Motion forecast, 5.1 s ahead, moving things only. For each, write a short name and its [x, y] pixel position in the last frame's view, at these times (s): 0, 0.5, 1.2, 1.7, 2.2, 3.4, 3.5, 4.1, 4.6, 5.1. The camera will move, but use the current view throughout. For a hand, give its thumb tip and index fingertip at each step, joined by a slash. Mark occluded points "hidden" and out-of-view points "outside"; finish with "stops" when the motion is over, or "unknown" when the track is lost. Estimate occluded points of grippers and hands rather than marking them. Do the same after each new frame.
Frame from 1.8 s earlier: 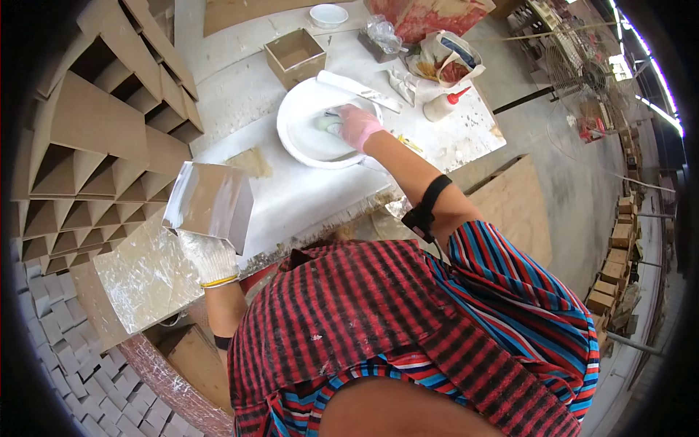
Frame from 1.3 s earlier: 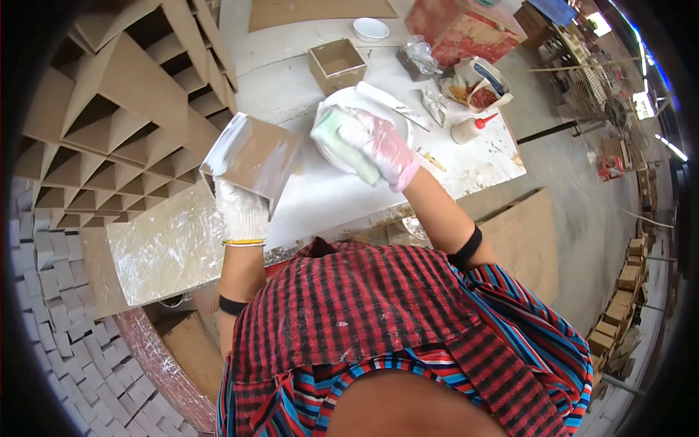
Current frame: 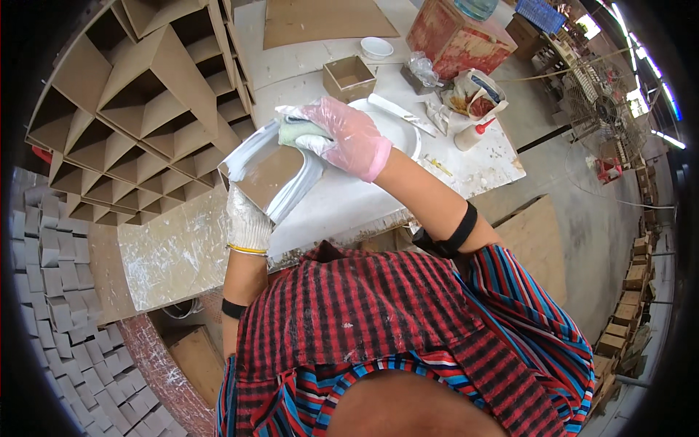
white-painted open box: [270, 172] [266, 182] [275, 185] [283, 181] [279, 186] [276, 194] [280, 192] [279, 191] [296, 210] [299, 213]
folded green cloth: [297, 133] [282, 163] [266, 197] [269, 206] [263, 209] [266, 138] [268, 130] [306, 129] [255, 205] [248, 193]
left hand: [236, 163]/[261, 146] [235, 162]/[266, 148] [274, 181]/[280, 164] [285, 193]/[282, 170] [265, 171]/[272, 163] [245, 163]/[260, 155] [247, 162]/[263, 156] [246, 164]/[265, 155] [257, 158]/[276, 155] [266, 177]/[274, 168]
right hand: [303, 146]/[297, 114] [290, 170]/[262, 141] [279, 199]/[243, 186] [269, 199]/[240, 184] [271, 206]/[242, 206] [272, 153]/[252, 128] [273, 144]/[255, 119] [316, 140]/[295, 110] [275, 191]/[251, 177] [259, 193]/[231, 172]

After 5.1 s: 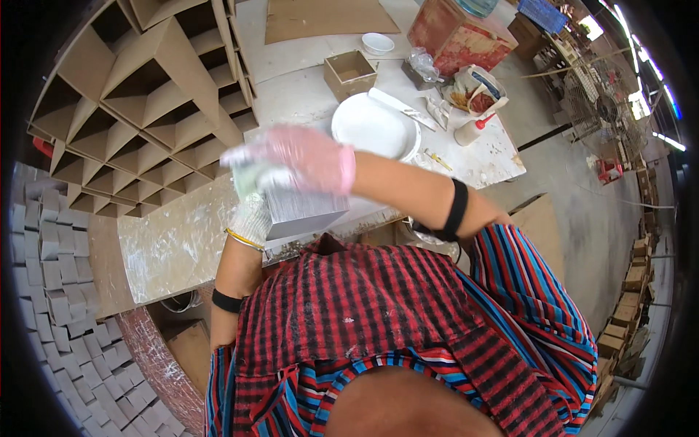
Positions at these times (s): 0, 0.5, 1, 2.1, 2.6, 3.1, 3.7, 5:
white-painted open box: [300, 202] [300, 195] [290, 191] [297, 192] [279, 166] [264, 172] [179, 224] [169, 371]
folded green cloth: [251, 178] [242, 156] [267, 155] [237, 151] [288, 100] [314, 107] [283, 164] [142, 334]
left hand: [269, 165]/[277, 157] [257, 164]/[278, 165] [275, 172]/[282, 158] [253, 165]/[274, 164] [246, 170]/[262, 158] [229, 171]/[247, 155] [213, 257]/[204, 235] [180, 376]/[160, 362]
right hand: [261, 178]/[235, 157] [252, 167]/[225, 141] [273, 158]/[250, 132] [241, 162]/[228, 151] [293, 82]/[277, 85] [315, 102]/[304, 85] [285, 140]/[273, 132] [126, 316]/[115, 321]

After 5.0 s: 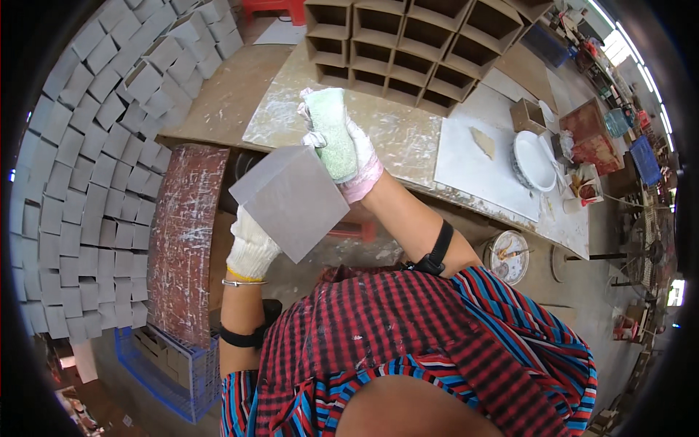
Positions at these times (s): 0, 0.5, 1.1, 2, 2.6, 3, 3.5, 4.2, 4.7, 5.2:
white-painted open box: [291, 200] [249, 199] [241, 163] [236, 127] [205, 106] [159, 88] [131, 42] [192, 87] [255, 99] [226, 91]
folded green cloth: [331, 133] [288, 147] [281, 92] [201, 55] [198, 43] [228, 56] [263, 88] [287, 121] [347, 164] [353, 189]
left hand: [299, 215]/[289, 183] [250, 199]/[242, 180] [214, 160]/[233, 142] [228, 129]/[234, 114] [199, 116]/[208, 108] [148, 87]/[160, 83] [115, 34]/[126, 32] [177, 65]/[193, 65] [259, 74]/[272, 86] [239, 71]/[246, 87]
right hand: [342, 103]/[310, 97] [297, 122]/[273, 118] [290, 75]/[268, 71] [207, 57]/[202, 43] [201, 49]/[197, 36] [229, 53]/[231, 39] [262, 82]/[269, 72] [287, 114]/[295, 104] [345, 153]/[356, 146] [352, 176]/[366, 168]

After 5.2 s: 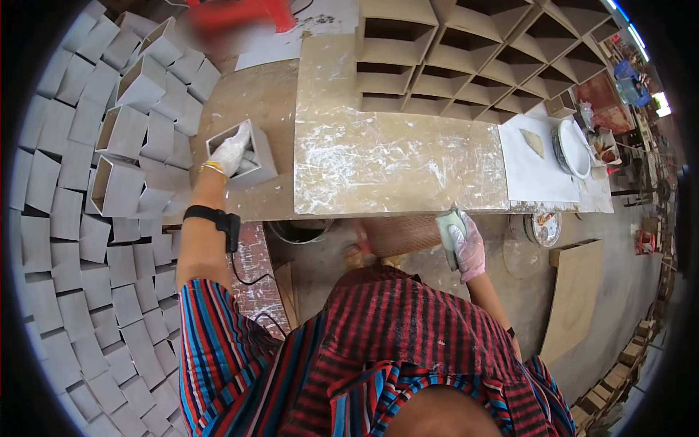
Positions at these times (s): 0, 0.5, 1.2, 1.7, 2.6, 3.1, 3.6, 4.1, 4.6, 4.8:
white-painted open box: [242, 155] [230, 168] stops
folded green cloth: [449, 236] [437, 221] [528, 186] [552, 175] stops
brown open fiberboard box: [395, 33] [395, 33] [367, 14] [457, 123] [494, 163] [489, 167] [500, 163] [501, 164] [491, 165] [494, 166]
small beige rag: [533, 142] [533, 142] [533, 142] [520, 134] [523, 146] [515, 146] [506, 150] [519, 175] [521, 176] [525, 163]
left hand: [248, 122]/[261, 137] [225, 142]/[217, 147] [345, 11]/[354, 11] [455, 138]/[440, 130] [487, 160]/[484, 157] [485, 163]/[479, 157] [490, 161]/[486, 157] [488, 161]/[483, 157] [480, 167]/[474, 161] [478, 168]/[474, 161]
right hand: [453, 228]/[458, 212] [437, 221]/[444, 201] [514, 190]/[520, 174] [524, 148]/[522, 139] [527, 156]/[526, 149] [516, 152]/[512, 147] [515, 166]/[508, 157] [527, 176]/[519, 167] [535, 178]/[525, 174] [532, 160]/[526, 156]

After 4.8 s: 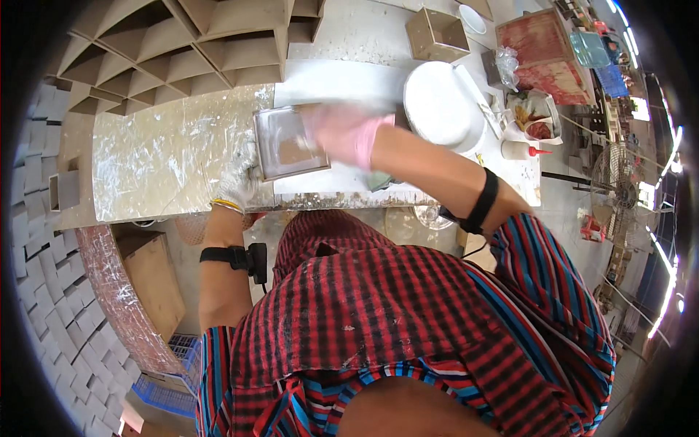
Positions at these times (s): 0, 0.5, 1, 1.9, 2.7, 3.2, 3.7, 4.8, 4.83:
brown open fiberboard box: [292, 141] [302, 135] [302, 135] [306, 133] [309, 133] [307, 130] [307, 134] stops
small beige rag: [307, 140] [292, 121] [292, 112] [325, 143] [332, 160] [270, 179] [329, 176] [326, 111] [332, 113]
left hand: [246, 151]/[250, 140] [263, 140]/[268, 131] [260, 141]/[263, 132] [260, 137]/[267, 131] [266, 138]/[268, 129] [264, 140]/[268, 130] [266, 139]/[270, 131] [260, 140]/[268, 136] [260, 142]/[267, 136]
right hand: [318, 135]/[316, 128] [315, 143]/[294, 124] [311, 107]/[319, 104] [339, 139]/[336, 127] [345, 158]/[331, 148] [298, 169]/[276, 157] [343, 173]/[325, 165] [332, 103]/[318, 85] [339, 101]/[325, 85]

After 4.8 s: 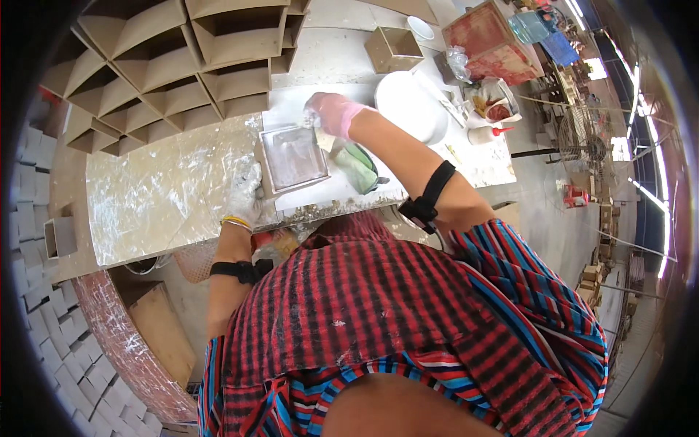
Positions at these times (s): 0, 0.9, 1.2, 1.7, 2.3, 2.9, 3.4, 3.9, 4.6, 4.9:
folded green cloth: [356, 166] [356, 166] [356, 166] [356, 166] [356, 166] [356, 166] [356, 166] [406, 164] [425, 136] [470, 185]
brown open fiberboard box: [294, 157] [300, 156] [297, 154] [297, 153] [300, 155] [300, 154] [297, 161] [300, 159] [322, 151] [325, 148]
small beige rag: [319, 131] [320, 128] [314, 128] [326, 161] [327, 168] [286, 191] [334, 104] stops
left hand: [256, 168]/[261, 163] [260, 165]/[262, 159] [261, 165]/[259, 157] [260, 165]/[260, 157] [263, 162]/[266, 159] [262, 165]/[264, 162] [261, 167]/[264, 161] [289, 152]/[287, 135] [326, 186]/[316, 161] [331, 187]/[325, 154]
right hand: [322, 121]/[308, 109] [329, 129]/[321, 120] [328, 121]/[319, 114] [337, 154]/[327, 147] [344, 173]/[334, 163] [297, 188]/[284, 175] [348, 142]/[343, 120] [356, 153]/[360, 143] [345, 139]/[346, 118] [373, 167]/[376, 144]

